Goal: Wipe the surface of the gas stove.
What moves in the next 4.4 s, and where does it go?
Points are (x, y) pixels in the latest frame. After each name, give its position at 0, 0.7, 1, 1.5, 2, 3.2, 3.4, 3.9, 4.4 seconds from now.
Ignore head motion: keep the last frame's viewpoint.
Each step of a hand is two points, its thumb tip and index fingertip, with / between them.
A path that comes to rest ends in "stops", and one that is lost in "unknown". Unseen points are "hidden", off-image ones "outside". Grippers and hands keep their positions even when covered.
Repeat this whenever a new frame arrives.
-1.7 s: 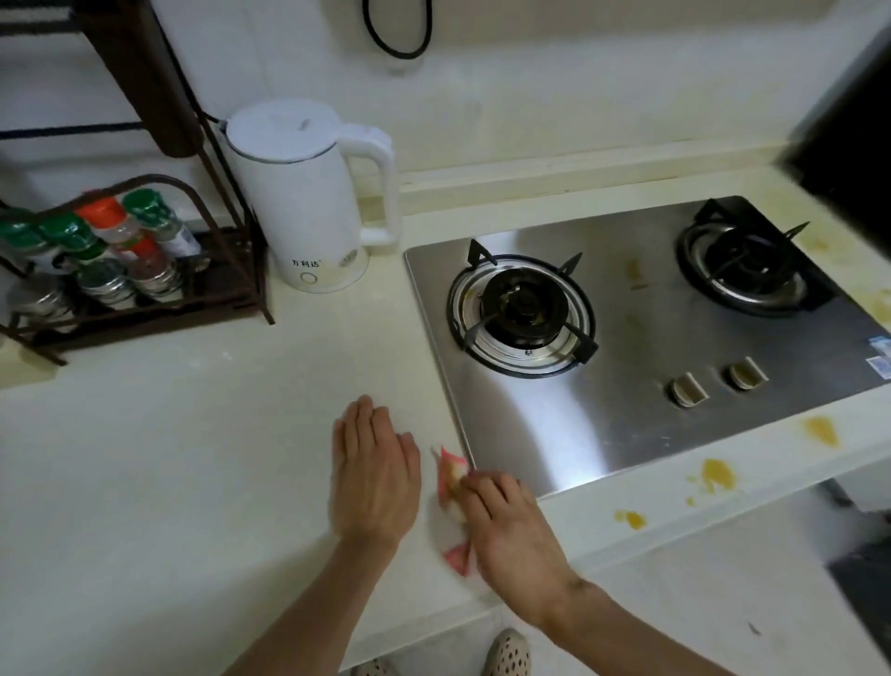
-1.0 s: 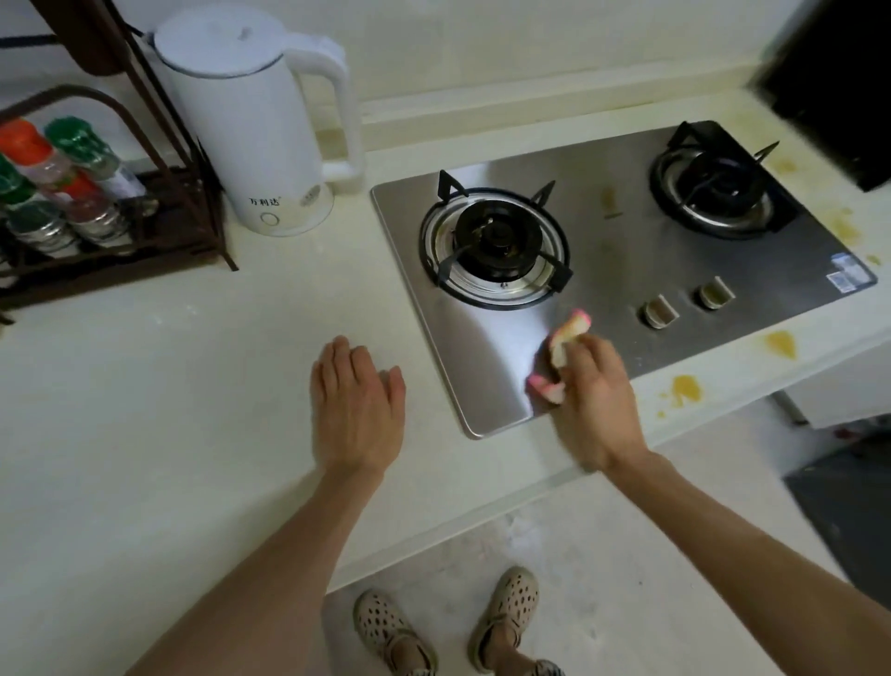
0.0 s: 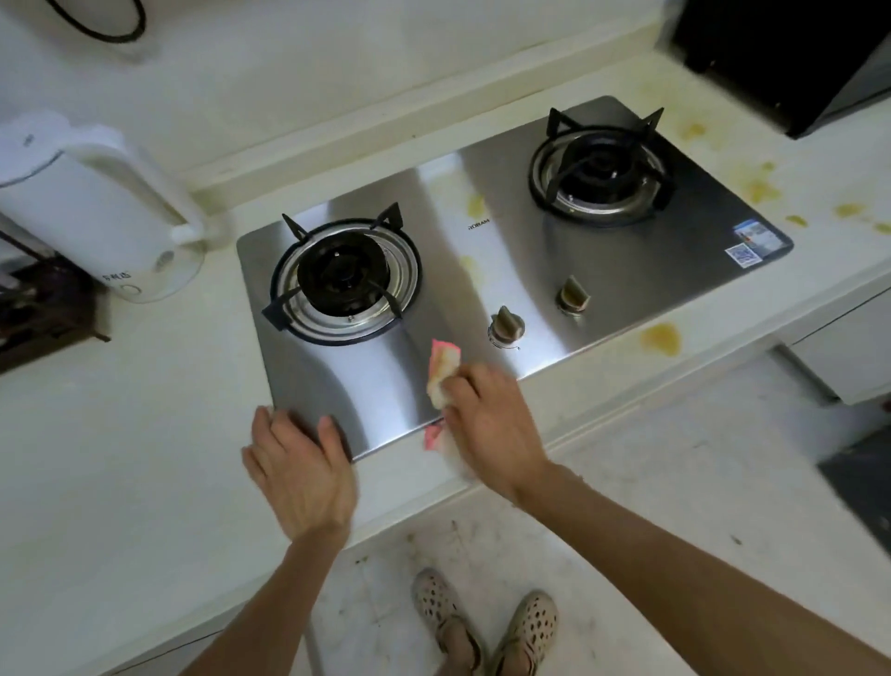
pink-edged rag: (443, 382) (579, 335) (639, 319) (702, 291) (769, 254) (706, 115) (716, 145) (790, 220) (799, 192)
left hand: (321, 423)/(286, 418) (404, 373)/(381, 353) (532, 356)/(517, 333) (595, 365)/(580, 347) (675, 315)/(677, 301) (751, 212)/(729, 212) (743, 220)/(726, 218) (748, 217)/(734, 217) (756, 215)/(734, 219)
right hand: (451, 410)/(454, 393) (580, 372)/(584, 358) (641, 347)/(638, 340) (705, 331)/(705, 320) (784, 275)/(774, 276) (716, 127)/(697, 124) (740, 169)/(713, 157) (818, 247)/(791, 233) (826, 225)/(800, 202)

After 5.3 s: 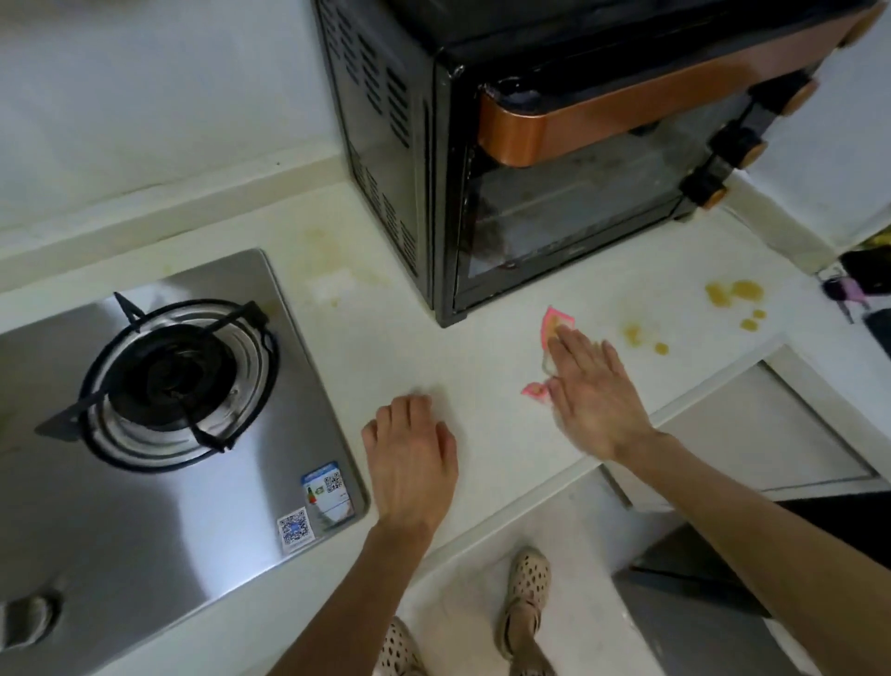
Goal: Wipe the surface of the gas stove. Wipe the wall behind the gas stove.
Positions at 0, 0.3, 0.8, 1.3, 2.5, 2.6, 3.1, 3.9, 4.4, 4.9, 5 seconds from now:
pink-edged rag: (553, 342) (629, 296) (708, 273) (713, 276) (650, 266) (641, 270) (442, 364) (291, 277) (269, 227) (322, 251) (323, 226)
left hand: (436, 427)/(423, 409) (492, 392)/(474, 374) (588, 352)/(572, 334) (585, 350)/(572, 335) (554, 355)/(542, 346) (551, 353)/(538, 345) (371, 419)/(357, 414) (227, 353)/(204, 331) (233, 287)/(206, 291) (232, 290)/(212, 297) (233, 292)/(212, 297)
right hand: (554, 380)/(557, 343) (617, 331)/(627, 304) (705, 306)/(703, 285) (675, 295)/(699, 296) (647, 288)/(646, 276) (626, 315)/(621, 292) (466, 395)/(441, 373) (290, 283)/(299, 252) (275, 235)/(271, 206) (333, 271)/(336, 237) (332, 250)/(341, 217)

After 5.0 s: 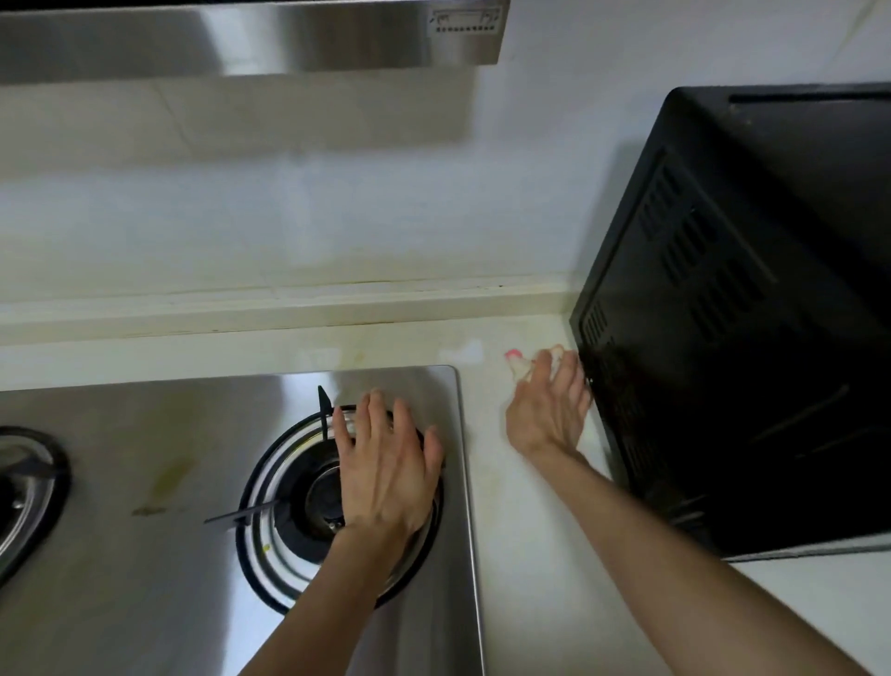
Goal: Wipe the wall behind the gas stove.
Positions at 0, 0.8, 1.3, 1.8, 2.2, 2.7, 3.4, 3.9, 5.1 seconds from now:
pink-edged rag: (523, 364) (468, 467) (521, 461) (473, 485) (472, 428) (383, 378) (214, 353) (122, 478) (132, 368)
left hand: (423, 431)/(397, 418) (423, 429)/(400, 419) (423, 426)/(397, 420) (422, 429)/(395, 420) (348, 453)/(325, 437) (208, 522)/(209, 495) (76, 540)/(89, 541) (61, 544)/(73, 556) (51, 505)/(56, 521)
right hand: (524, 394)/(545, 360) (477, 485)/(457, 454) (547, 502)/(533, 454) (490, 528)/(472, 476) (493, 456)/(470, 417) (375, 379)/(371, 363) (218, 379)/(226, 357) (115, 508)/(128, 479) (127, 393)/(145, 376)

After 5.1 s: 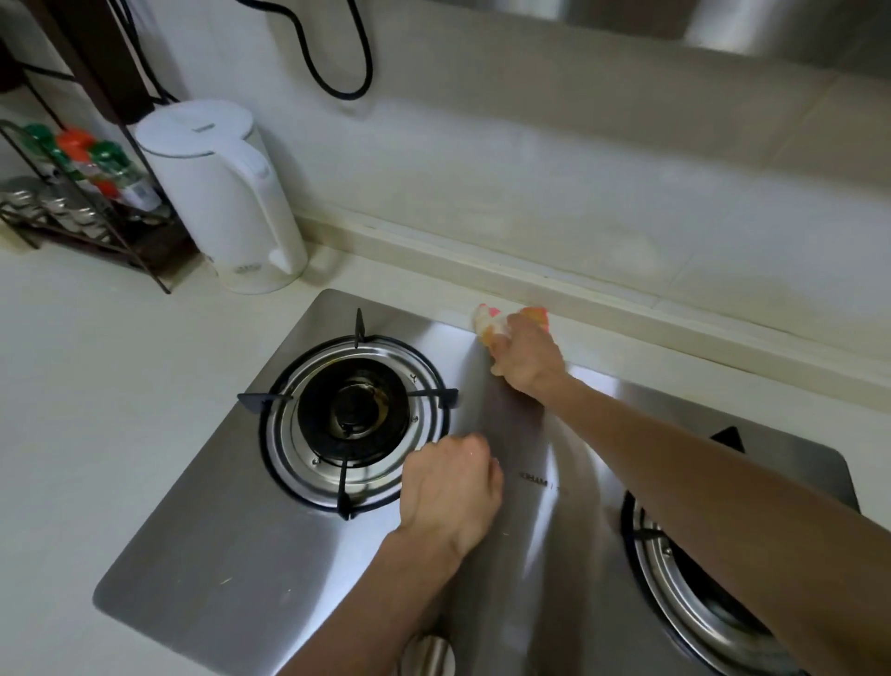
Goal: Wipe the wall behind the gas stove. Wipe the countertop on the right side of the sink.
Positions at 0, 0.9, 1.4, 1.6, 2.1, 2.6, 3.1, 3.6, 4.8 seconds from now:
pink-edged rag: (501, 326) (556, 358) (439, 537) (453, 534) (428, 517) (279, 404) (188, 323) outside outside
left hand: (495, 447)/(479, 458) (482, 463)/(468, 473) (387, 536)/(374, 504) (400, 567)/(384, 516) (323, 554)/(349, 507) (70, 542)/(104, 501) outside outside outside
right hand: (495, 349)/(503, 337) (563, 393)/(582, 360) (487, 580)/(448, 525) (480, 516)/(457, 512) (431, 553)/(411, 536) (277, 398)/(267, 362) (194, 291)/(181, 312) outside outside

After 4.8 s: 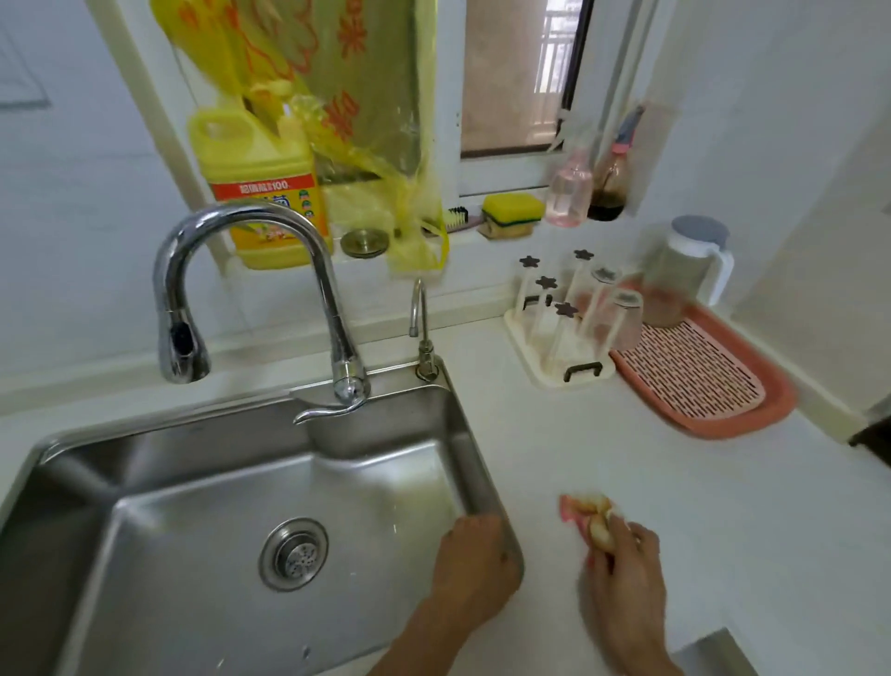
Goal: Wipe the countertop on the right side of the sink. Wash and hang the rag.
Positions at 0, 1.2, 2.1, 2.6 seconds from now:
pink-edged rag: (590, 520) (410, 453) (252, 424) (260, 184)
left hand: (506, 548)/(500, 548) (402, 470)/(390, 463) (219, 405)/(222, 366) (212, 80)/(182, 125)
right hand: (602, 551)/(608, 517) (402, 455)/(423, 449) (239, 381)/(229, 397) (293, 58)/(290, 72)

